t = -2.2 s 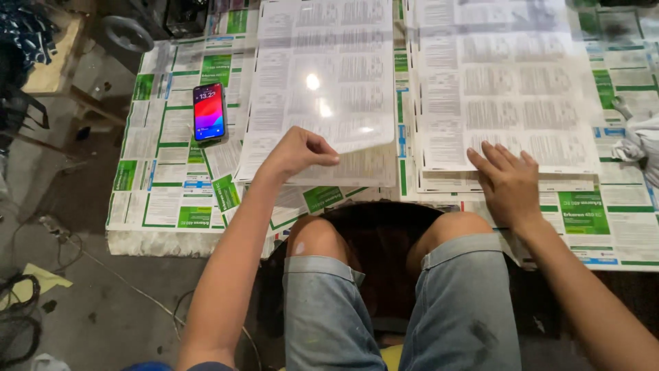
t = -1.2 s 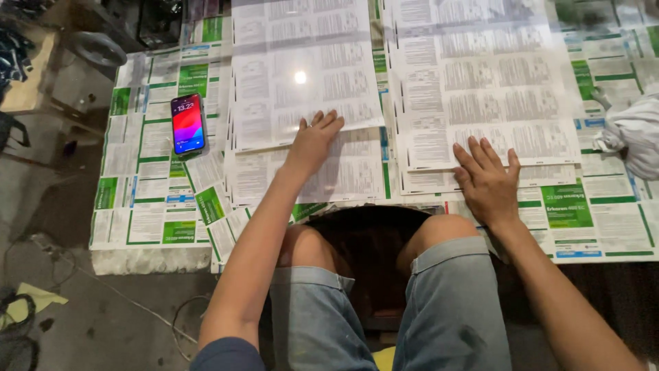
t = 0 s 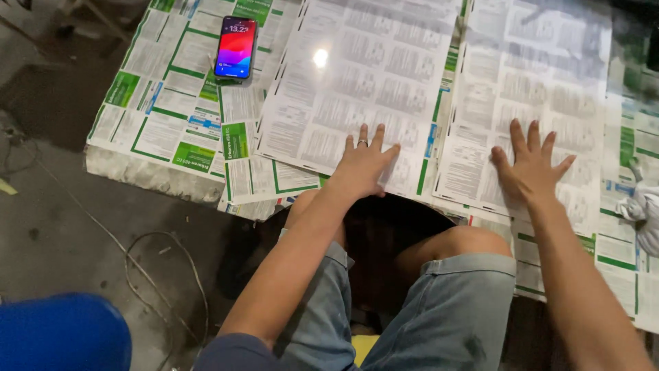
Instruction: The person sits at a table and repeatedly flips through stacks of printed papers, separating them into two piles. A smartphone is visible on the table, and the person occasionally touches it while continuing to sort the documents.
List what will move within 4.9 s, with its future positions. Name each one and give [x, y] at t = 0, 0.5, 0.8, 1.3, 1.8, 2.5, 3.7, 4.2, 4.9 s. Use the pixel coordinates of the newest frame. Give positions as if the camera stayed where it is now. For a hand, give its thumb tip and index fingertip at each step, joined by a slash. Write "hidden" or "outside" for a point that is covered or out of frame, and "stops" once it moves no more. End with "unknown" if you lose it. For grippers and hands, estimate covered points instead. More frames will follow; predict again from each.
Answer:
printed paper sheet: [535, 52] [551, 41] hidden hidden hidden hidden hidden hidden hidden
glossy printed sheet: [358, 77] [370, 68] [373, 66] [378, 65] [378, 65] [383, 45] hidden hidden hidden
printed paper sheet: [525, 129] [525, 129] [535, 127] [552, 73] [564, 126] [577, 143] [537, 75] [539, 61] hidden
glossy printed sheet: hidden hidden hidden hidden hidden [342, 144] [361, 77] [360, 80] [369, 85]
printed paper sheet: hidden hidden hidden hidden hidden hidden [537, 159] [537, 159] [557, 150]
left hand: [375, 195]/[396, 140] [403, 158]/[408, 151] [407, 150]/[409, 143] [405, 149]/[420, 133] [396, 162]/[409, 152] [393, 126]/[410, 110] [384, 179]/[403, 140] [388, 167]/[399, 134] [375, 184]/[406, 136]
right hand: [493, 152]/[516, 122] [475, 207]/[505, 149] [477, 203]/[498, 161] [527, 176]/[532, 174] [505, 201]/[505, 198] [509, 208]/[513, 198] [482, 163]/[506, 134] [463, 184]/[489, 131] [469, 208]/[487, 157]

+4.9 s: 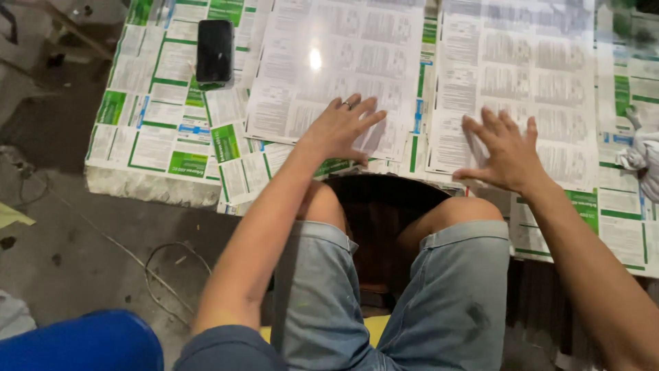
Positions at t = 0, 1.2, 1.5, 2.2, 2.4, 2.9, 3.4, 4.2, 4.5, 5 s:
glossy printed sheet: [338, 62] [344, 61] [343, 59] [335, 46] [338, 34] [348, 7] outside hidden hidden hidden
printed paper sheet: [515, 93] [526, 88] [522, 86] [521, 79] [525, 78] [530, 72] [511, 51] [512, 20] hidden hidden
glossy printed sheet: hidden hidden hidden hidden [309, 140] [309, 140] [325, 88] [339, 69] [338, 59] [351, 56]
printed paper sheet: hidden hidden hidden hidden hidden hidden [497, 161] [497, 161] [509, 102] [512, 95]
left hand: [360, 162]/[384, 108] [373, 146]/[377, 142] [378, 135]/[360, 130] [354, 135]/[364, 124] [353, 127]/[372, 106] [371, 87]/[389, 66] [346, 171]/[353, 114] [341, 161]/[346, 114] [345, 142]/[349, 105] [365, 126]/[363, 98]
right hand: [457, 173]/[469, 118] [503, 180]/[500, 155] [516, 169]/[508, 158] [498, 173]/[495, 152] [499, 169]/[500, 149] [495, 170]/[505, 146] [480, 153]/[495, 123] [460, 163]/[484, 107] [460, 169]/[479, 117] [437, 130]/[431, 120]

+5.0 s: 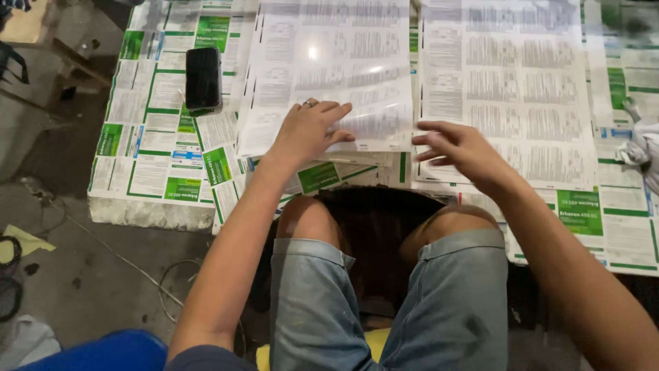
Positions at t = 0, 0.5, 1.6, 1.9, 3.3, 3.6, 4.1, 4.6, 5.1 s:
glossy printed sheet: [329, 70] [331, 70] [328, 68] [321, 52] [335, 9] hidden hidden hidden hidden
printed paper sheet: [502, 93] [502, 93] [506, 80] [500, 48] [514, 65] [504, 44] [504, 21] hidden hidden
glossy printed sheet: hidden hidden hidden hidden [330, 109] [327, 93] [333, 92] [324, 74] [318, 70]
printed paper sheet: hidden hidden hidden hidden hidden [503, 148] [506, 111] [496, 88] [533, 64]
left hand: [351, 139]/[348, 109] [353, 161]/[353, 111] [324, 152]/[337, 126] [310, 131]/[315, 104] [344, 130]/[348, 99] [345, 192]/[355, 137] [344, 189]/[358, 150] [339, 151]/[344, 127] [322, 133]/[329, 111]
right hand: [426, 137]/[421, 125] [414, 125]/[418, 139] [473, 167]/[471, 153] [531, 136]/[525, 132] [487, 166]/[509, 130] [473, 136]/[498, 99] [461, 122]/[494, 74] [470, 170]/[464, 153] [563, 133]/[548, 122]

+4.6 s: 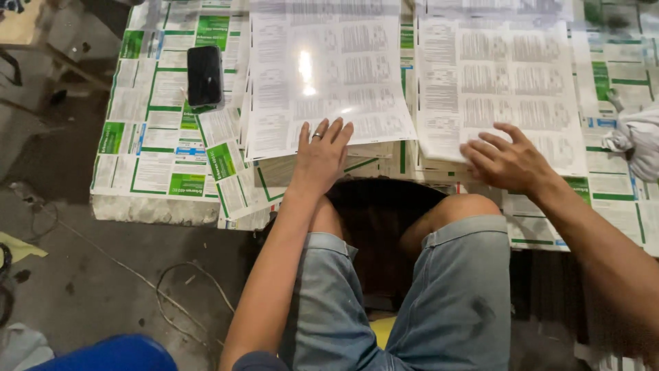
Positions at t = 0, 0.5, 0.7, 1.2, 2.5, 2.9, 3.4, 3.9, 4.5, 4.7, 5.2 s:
glossy printed sheet: [327, 70] [323, 66] [325, 62] [332, 49] hidden hidden hidden hidden hidden hidden hidden
printed paper sheet: [496, 82] [534, 58] [518, 66] [511, 76] [492, 16] outside hidden hidden hidden hidden hidden
glossy printed sheet: hidden hidden hidden hidden [314, 68] [315, 57] [313, 63] [313, 59] [326, 56] [327, 47] [330, 14]
printed paper sheet: hidden hidden hidden hidden [496, 141] [493, 86] [494, 88] [499, 73] [508, 68] [502, 68] [503, 65]
left hand: [343, 147]/[348, 123] [327, 129]/[335, 107] [325, 147]/[332, 124] [332, 135]/[331, 109] [334, 158]/[336, 122] [333, 144]/[335, 138] [335, 133]/[333, 130] [329, 140]/[331, 124] [332, 137]/[342, 114] [333, 131]/[341, 106] [338, 97]/[338, 72]
right hand: [471, 164]/[465, 147] [563, 125]/[549, 114] [499, 153]/[501, 140] [480, 159]/[498, 139] [468, 143]/[488, 105] [467, 107]/[485, 71] [457, 176]/[470, 113] [497, 162]/[492, 135] [481, 158]/[498, 129] [479, 154]/[498, 133] [476, 157]/[494, 133]

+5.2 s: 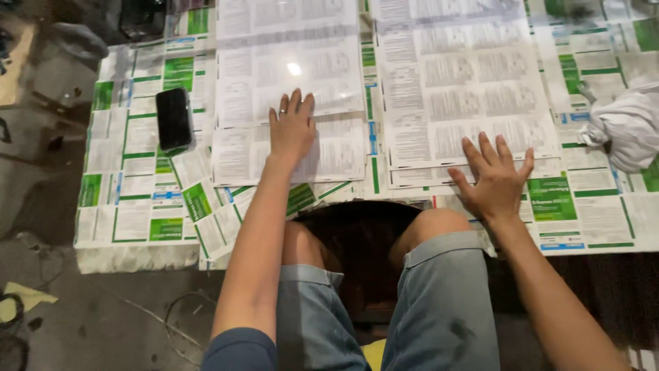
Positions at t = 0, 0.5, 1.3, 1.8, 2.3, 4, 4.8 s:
glossy printed sheet: [290, 46] [287, 27] hidden hidden hidden hidden hidden
printed paper sheet: [463, 77] [461, 71] [451, 26] hidden hidden hidden hidden
glossy printed sheet: [288, 149] [289, 119] [284, 92] [285, 87] [279, 88] [290, 60] [298, 49]
printed paper sheet: hidden hidden [469, 124] [466, 102] [462, 86] [450, 33] [475, 73]
left hand: [312, 121]/[309, 97] [318, 126]/[316, 99] [310, 170]/[315, 156] [308, 164]/[312, 148] [307, 165]/[310, 151] [315, 141]/[320, 119] [313, 130]/[315, 107]
right hand: [451, 169]/[466, 143] [453, 169]/[465, 145] [442, 117]/[456, 80] [441, 185]/[441, 122] [444, 177]/[453, 120] [482, 132]/[477, 124] [476, 158]/[472, 138]

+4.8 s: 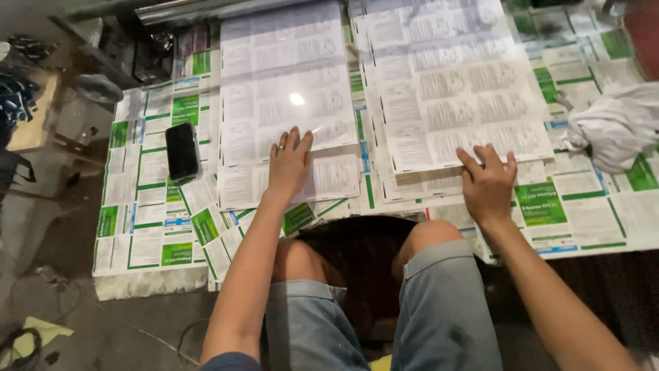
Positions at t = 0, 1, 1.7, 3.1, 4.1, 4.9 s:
glossy printed sheet: [288, 82] [286, 32] hidden hidden hidden hidden
printed paper sheet: [455, 91] [461, 73] [460, 45] hidden hidden hidden
glossy printed sheet: [290, 180] [295, 132] [297, 112] [290, 106] [302, 89] [286, 48]
printed paper sheet: hidden hidden [482, 146] [459, 72] [465, 86] [453, 69]
left hand: [308, 154]/[309, 133] [331, 200]/[323, 167] [319, 188]/[324, 173] [323, 169]/[324, 155] [325, 155]/[320, 131] [335, 170]/[323, 136]
right hand: [466, 169]/[460, 151] [462, 169]/[468, 142] [454, 157]/[464, 114] [494, 149]/[490, 146] [468, 171]/[474, 150] [459, 171]/[468, 140]

